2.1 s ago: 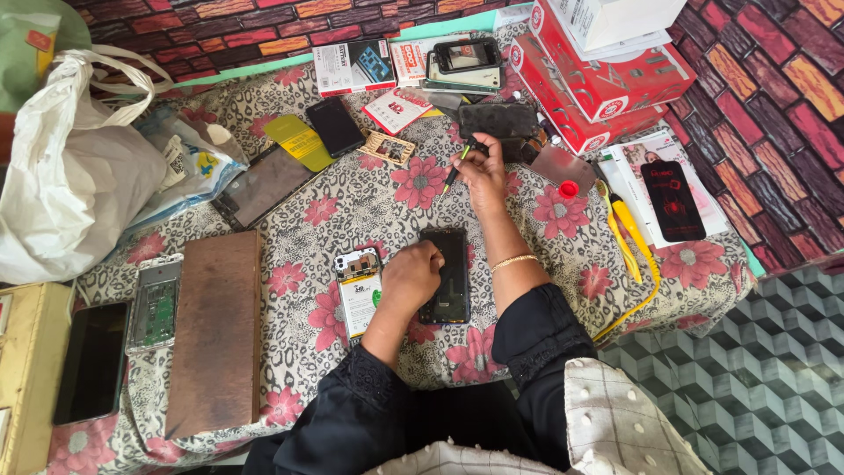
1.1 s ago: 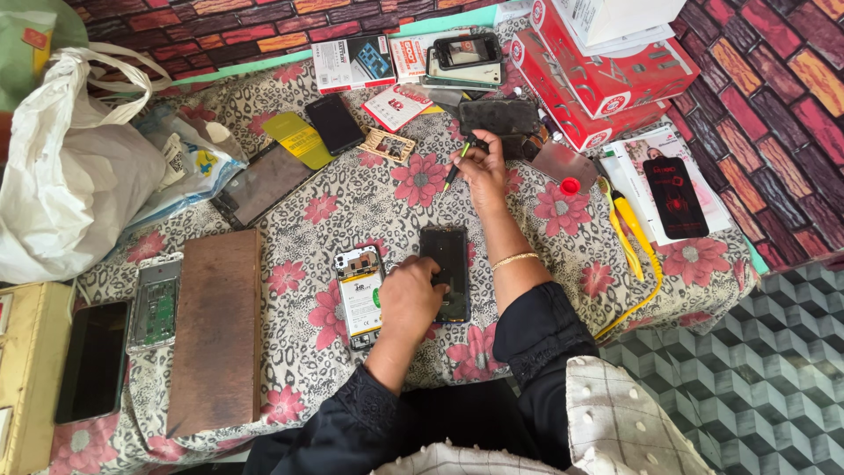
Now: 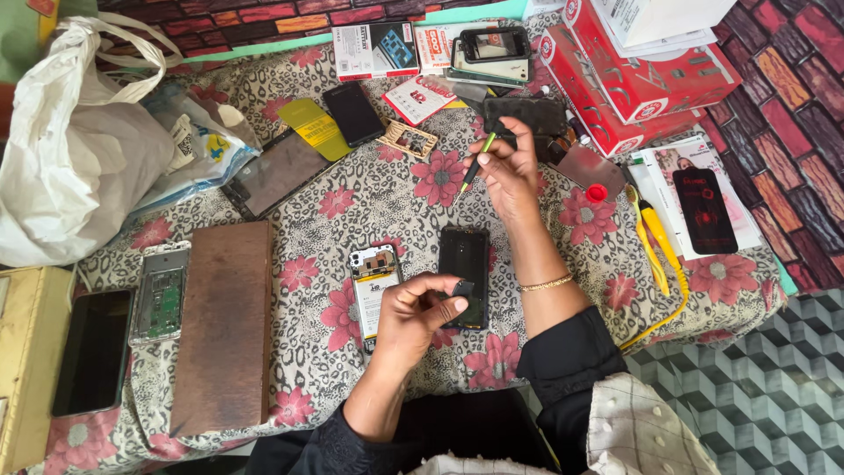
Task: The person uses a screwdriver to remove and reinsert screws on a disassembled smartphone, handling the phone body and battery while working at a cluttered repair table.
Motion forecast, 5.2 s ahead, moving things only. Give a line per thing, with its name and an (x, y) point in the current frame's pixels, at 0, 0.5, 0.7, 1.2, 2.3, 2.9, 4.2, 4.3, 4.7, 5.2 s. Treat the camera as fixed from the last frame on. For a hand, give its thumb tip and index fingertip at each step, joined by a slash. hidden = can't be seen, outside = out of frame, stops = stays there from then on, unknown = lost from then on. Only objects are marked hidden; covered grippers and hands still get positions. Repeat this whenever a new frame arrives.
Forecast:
black and green precision screwdriver: (479, 157) (493, 170) (557, 297) (520, 456) (414, 442) (401, 440) (482, 263) (471, 252) (442, 243) (440, 247)
small black plastic phone part: (463, 289) (459, 297) (446, 314) outside (387, 416) (380, 417) (369, 355) (348, 331) (341, 237) (327, 243)
left hand: (464, 305)/(461, 287) (461, 313)/(455, 294) (450, 330)/(443, 309) outside (389, 391)/(400, 388) (378, 390)/(391, 386) (383, 350)/(384, 344) (361, 306)/(362, 299) (349, 236)/(345, 232) (339, 246)/(334, 238)
right hand: (483, 157)/(502, 121) (499, 168)/(532, 124) (559, 297)/(644, 275) (536, 474)/(596, 414) (417, 444)/(420, 398) (392, 452)/(399, 443) (462, 271)/(469, 267) (454, 262)/(459, 257) (432, 255)/(444, 251) (409, 251)/(412, 255)

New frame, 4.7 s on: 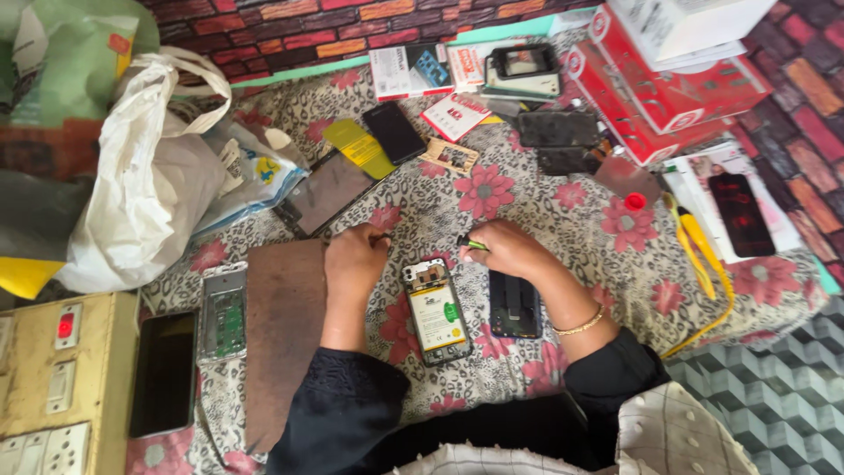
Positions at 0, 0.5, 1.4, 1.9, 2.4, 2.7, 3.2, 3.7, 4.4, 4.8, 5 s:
black and green precision screwdriver: (472, 244) (475, 248) (410, 441) hidden hidden hidden hidden (488, 250) (594, 162) (601, 138) (602, 132)
small black plastic phone part: (381, 240) (372, 246) (379, 287) (379, 287) (379, 287) (379, 287) (366, 267) (460, 253) (555, 149) (573, 132) (575, 141)
left hand: (385, 239)/(380, 236) (380, 249)/(373, 241) (151, 248)/(166, 251) (244, 208)/(237, 209) (9, 171)/(26, 196) (156, 459)/(164, 464) (286, 388)/(282, 386) (324, 212)/(326, 216) (372, 175)/(371, 178) (375, 175)/(374, 178) (366, 182)/(367, 183)
right hand: (464, 256)/(474, 252) (447, 252)/(449, 255) outside/(385, 455) outside (428, 462)/(423, 452) (399, 388)/(397, 379) (370, 283)/(368, 265) (456, 272)/(449, 245) (565, 163)/(563, 154) (575, 132)/(582, 126) (580, 124)/(588, 118)

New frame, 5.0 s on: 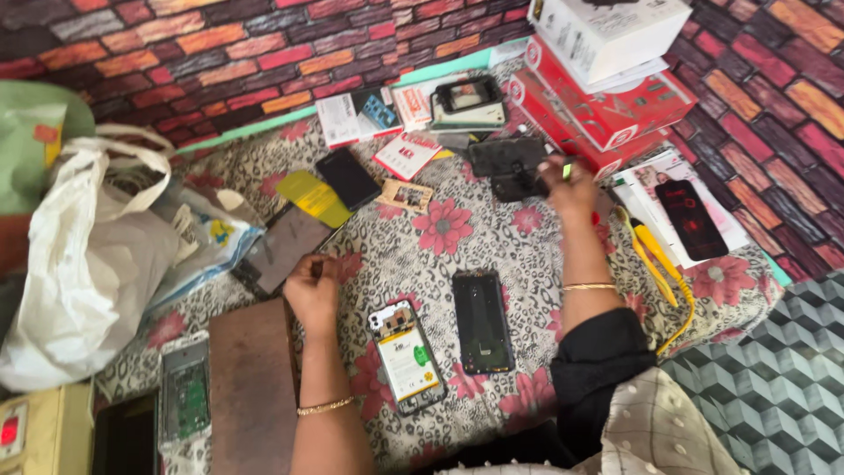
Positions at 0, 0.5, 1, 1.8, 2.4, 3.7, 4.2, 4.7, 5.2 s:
black and green precision screwdriver: (566, 172) (548, 180) (542, 199) (496, 223) (473, 233) (428, 263) (398, 269) stops
left hand: (330, 261)/(332, 261) (326, 267)/(325, 273) (328, 267)/(327, 272) (328, 267)/(329, 269) (333, 270)/(333, 268) (349, 281)/(349, 279) (365, 319)/(364, 306) stops
right hand: (543, 166)/(550, 159) (531, 185)/(530, 185) (536, 205)/(560, 174) (485, 243)/(504, 192) (467, 257)/(478, 204) (418, 274)/(453, 229) (394, 281)/(408, 229) stops

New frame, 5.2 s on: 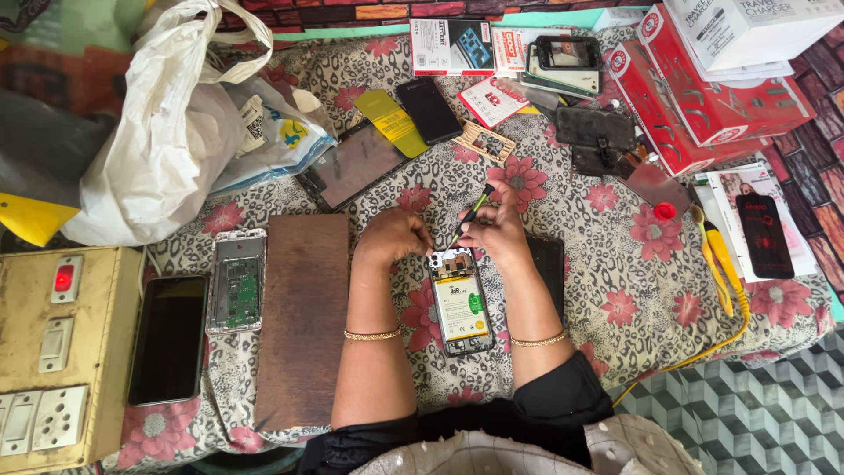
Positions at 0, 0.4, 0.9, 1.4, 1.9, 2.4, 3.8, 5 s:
black and green precision screwdriver: (470, 216) (470, 216) (470, 215) (469, 216) (469, 215) (467, 216) (459, 220) (450, 232)
left hand: (428, 257)/(428, 245) (428, 257)/(428, 245) (428, 255)/(427, 246) (430, 257)/(429, 246) (431, 257)/(430, 247) (440, 261)/(428, 248) (438, 261)/(429, 247) (441, 254)/(448, 238)
right hand: (467, 227)/(490, 183) (469, 225)/(491, 183) (467, 225)/(490, 180) (465, 226)/(487, 178) (465, 226)/(487, 178) (463, 226)/(485, 180) (457, 235)/(469, 186) (452, 233)/(454, 215)

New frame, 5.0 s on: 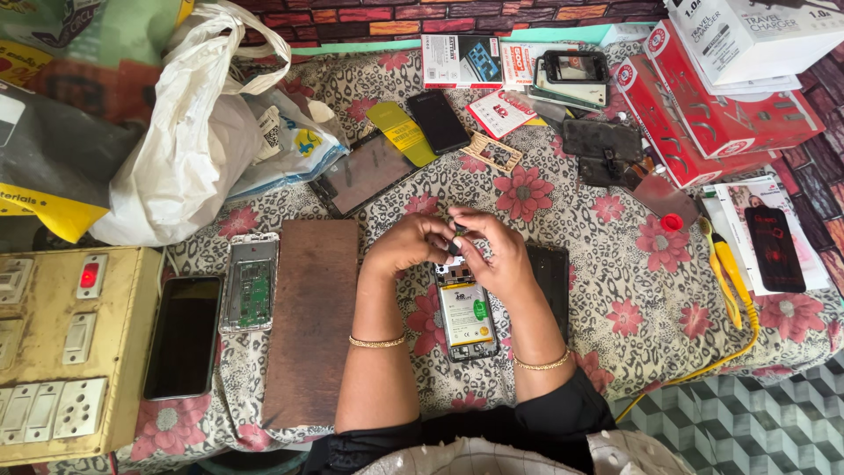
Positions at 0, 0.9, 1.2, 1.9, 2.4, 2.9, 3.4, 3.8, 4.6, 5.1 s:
left hand: (448, 260)/(455, 244) (413, 203)/(415, 196) (412, 211)/(413, 201) (428, 267)/(441, 254) (424, 270)/(442, 257) (425, 271)/(441, 258) (426, 265)/(441, 256) (421, 268)/(437, 256) stops
right hand: (459, 239)/(461, 221) (452, 251)/(465, 219) (447, 249)/(464, 215) (446, 254)/(467, 219) (457, 255)/(468, 222) (454, 248)/(465, 215) (456, 248)/(464, 216) (452, 253)/(467, 225) (443, 252)/(462, 220) (443, 248)/(468, 216)

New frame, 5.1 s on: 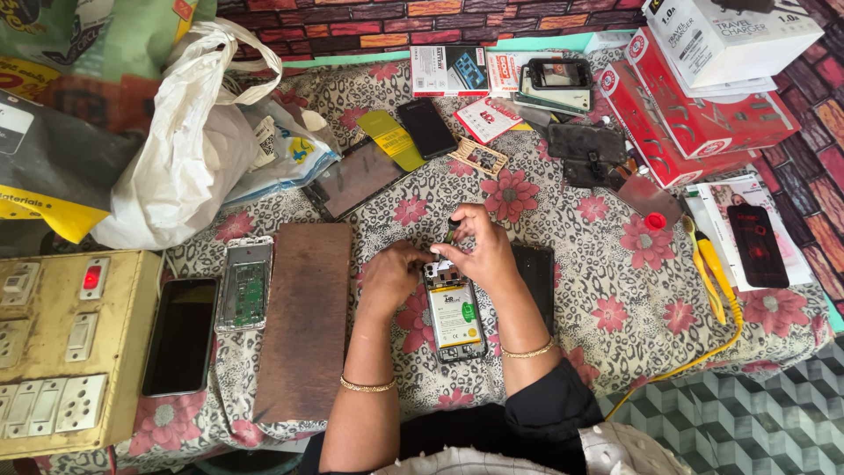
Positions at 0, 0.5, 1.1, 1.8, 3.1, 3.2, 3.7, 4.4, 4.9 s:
black and green precision screwdriver: (448, 236) (444, 237) (441, 241) (447, 232) (584, 298) (575, 300) (555, 298) (594, 237) (484, 216)
black phone back cover: (535, 284) (535, 284) (535, 284) (535, 284) (535, 284) (535, 284) (534, 294) (554, 261) (554, 261)
right hand: (435, 248)/(458, 216) (435, 247)/(450, 219) (441, 254)/(447, 221) (439, 241)/(454, 210) (575, 282)/(591, 263) (566, 287)/(580, 272) (551, 284)/(566, 266) (601, 217)/(618, 196) (476, 213)/(486, 189)

